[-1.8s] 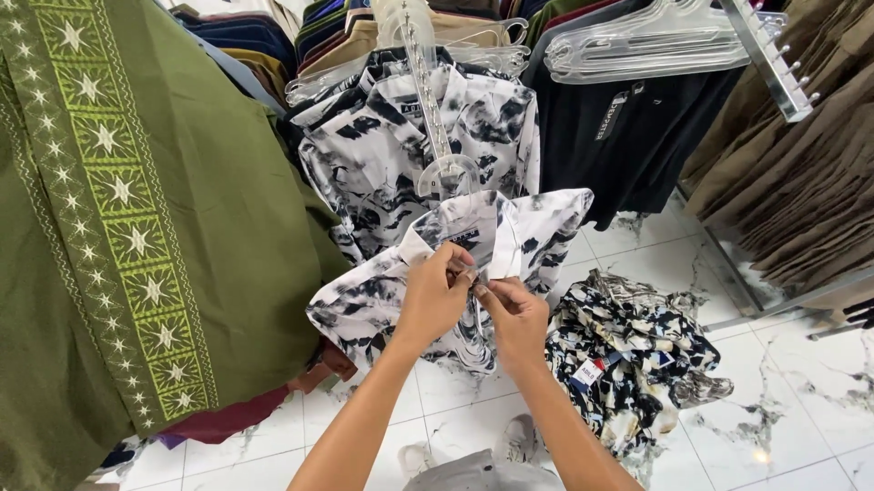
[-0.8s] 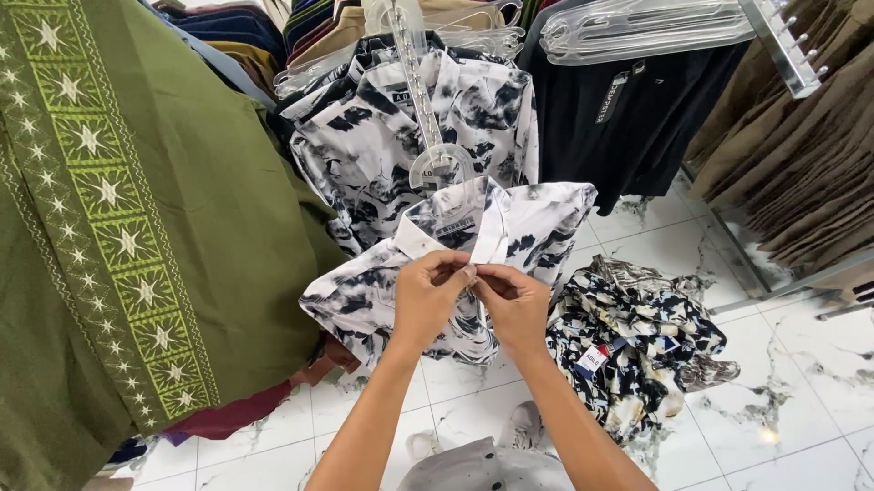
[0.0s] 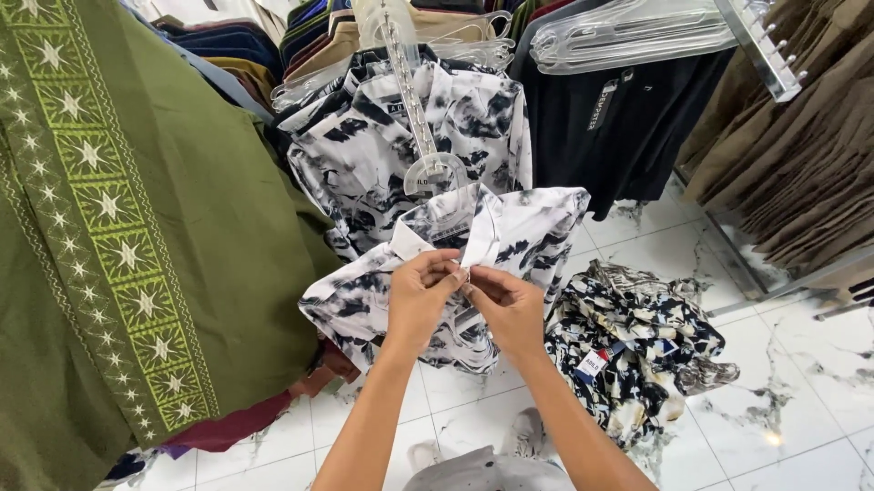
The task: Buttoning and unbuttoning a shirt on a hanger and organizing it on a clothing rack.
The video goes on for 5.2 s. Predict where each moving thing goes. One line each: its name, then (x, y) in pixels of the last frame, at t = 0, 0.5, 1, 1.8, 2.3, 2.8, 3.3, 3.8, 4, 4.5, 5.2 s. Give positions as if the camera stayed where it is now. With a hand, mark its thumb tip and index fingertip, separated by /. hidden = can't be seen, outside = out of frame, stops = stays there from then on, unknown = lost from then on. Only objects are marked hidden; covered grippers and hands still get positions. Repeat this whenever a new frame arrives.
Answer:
black-and-white patterned shirt on a clear hanger: (449, 276) (447, 278) (448, 280) (447, 279) (444, 280) (447, 279) (444, 279) (442, 266) (444, 265) (460, 282) (475, 287)
left hand: (466, 274)/(460, 254) (461, 278)/(458, 254) (456, 274)/(457, 255) (448, 272)/(457, 267) (450, 281)/(459, 274) (452, 271)/(453, 268) (441, 281)/(436, 280) (355, 256)/(335, 257) (329, 267)/(317, 260) (295, 326)/(295, 326) (332, 407)/(321, 402)
right hand: (461, 289)/(472, 266) (473, 280)/(472, 271) (481, 277)/(473, 270) (468, 278)/(468, 271) (459, 288)/(465, 273) (471, 275)/(467, 270) (502, 263)/(510, 252) (522, 211)/(536, 206) (548, 226)/(557, 219) (591, 249)/(591, 244) (653, 286)/(670, 295)

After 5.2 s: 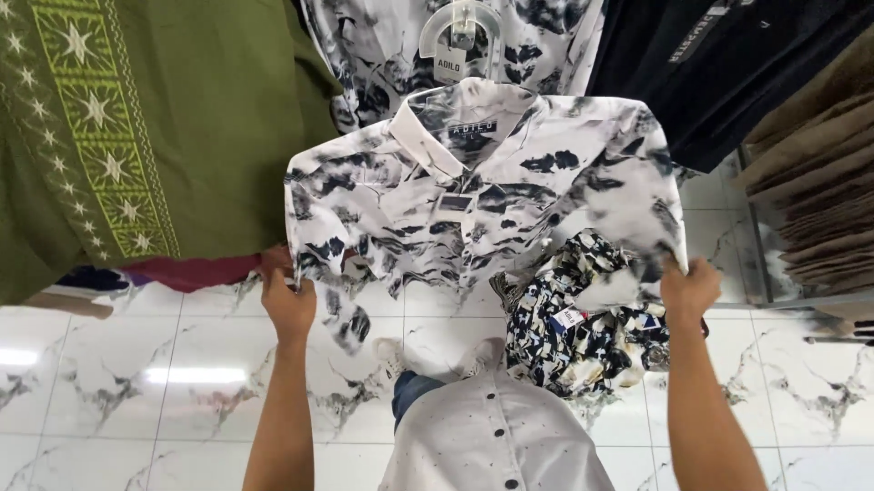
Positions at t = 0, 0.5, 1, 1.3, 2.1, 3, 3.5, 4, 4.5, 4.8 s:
black-and-white patterned shirt on a clear hanger: (475, 205) (463, 192) (448, 167) (444, 167) (444, 190) (432, 212) (417, 249) (428, 250) (418, 251) (430, 226)
left hand: (299, 281)/(289, 274) (334, 318)/(330, 319) (434, 253)/(418, 233) (452, 215)/(448, 208) (439, 273)/(436, 275) (433, 371)/(435, 357) (398, 414)/(405, 402) (392, 440)/(395, 431) (399, 405)/(390, 398) (419, 345)/(419, 351)
right hand: (663, 258)/(677, 272) (610, 296)/(614, 308) (495, 216)/(504, 223) (483, 114)/(485, 63) (482, 130)/(507, 81) (436, 340)/(437, 346) (421, 335)/(423, 340) (415, 376)/(413, 367) (414, 380)/(414, 375) (430, 378)/(426, 373)

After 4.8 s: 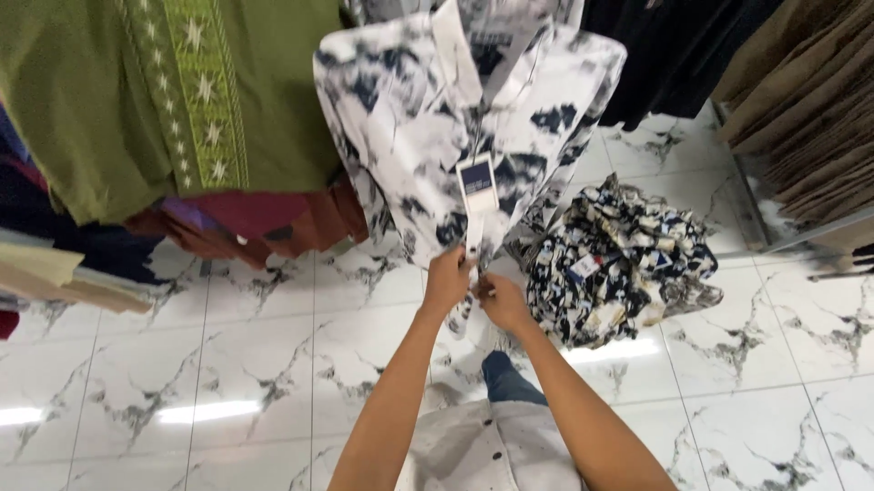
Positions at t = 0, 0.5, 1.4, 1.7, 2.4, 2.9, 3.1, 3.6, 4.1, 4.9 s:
black-and-white patterned shirt on a clear hanger: (467, 153) (470, 138) (478, 67) (482, 74) (486, 119) (474, 84) (478, 85) (511, 92) (542, 118) (525, 96)
left hand: (468, 263)/(469, 269) (472, 261)/(476, 264) (459, 32)/(452, 9) (382, 67)/(374, 73) (353, 130)/(340, 108) (391, 50)/(385, 15) (384, 48)/(392, 39) (381, 91)/(378, 62) (392, 115)/(384, 98) (399, 80)/(392, 75)
right hand: (481, 295)/(476, 293) (547, 41)/(558, 6) (529, 12)/(525, 4) (592, 36)/(596, 30) (608, 143)/(620, 153) (550, 20)/outside (513, 13)/(512, 5) (578, 58)/(598, 61) (587, 118)/(571, 118) (589, 73)/(600, 76)

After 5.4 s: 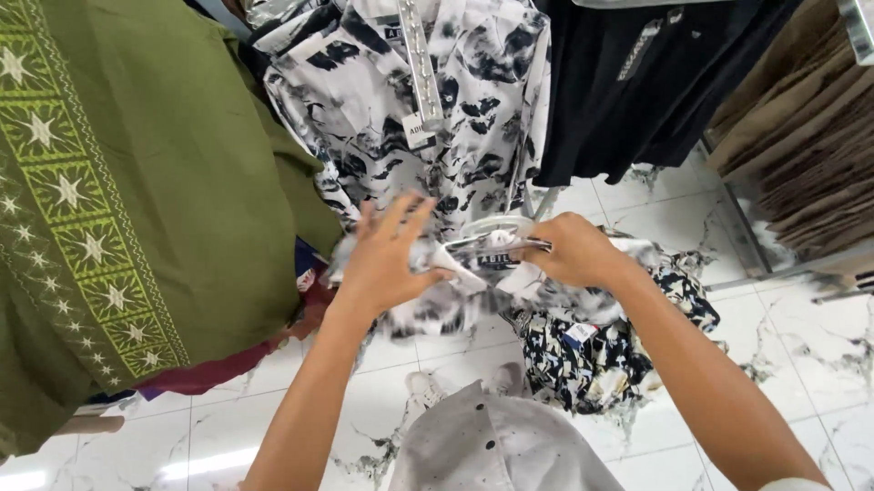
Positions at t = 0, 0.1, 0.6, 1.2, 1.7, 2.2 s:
black-and-white patterned shirt on a clear hanger: (478, 280) (483, 281) (455, 244) (447, 249) (454, 254) (440, 237)
left hand: (455, 273)/(436, 200) (444, 268)/(451, 246) (376, 241)/(344, 261) (378, 269)/(365, 271) (372, 252)/(377, 243) (404, 226)/(403, 219)
right hand: (515, 257)/(546, 267) (516, 254)/(543, 262) (676, 176)/(675, 165) (605, 209)/(621, 150) (565, 218)/(570, 209) (522, 204)/(531, 153)

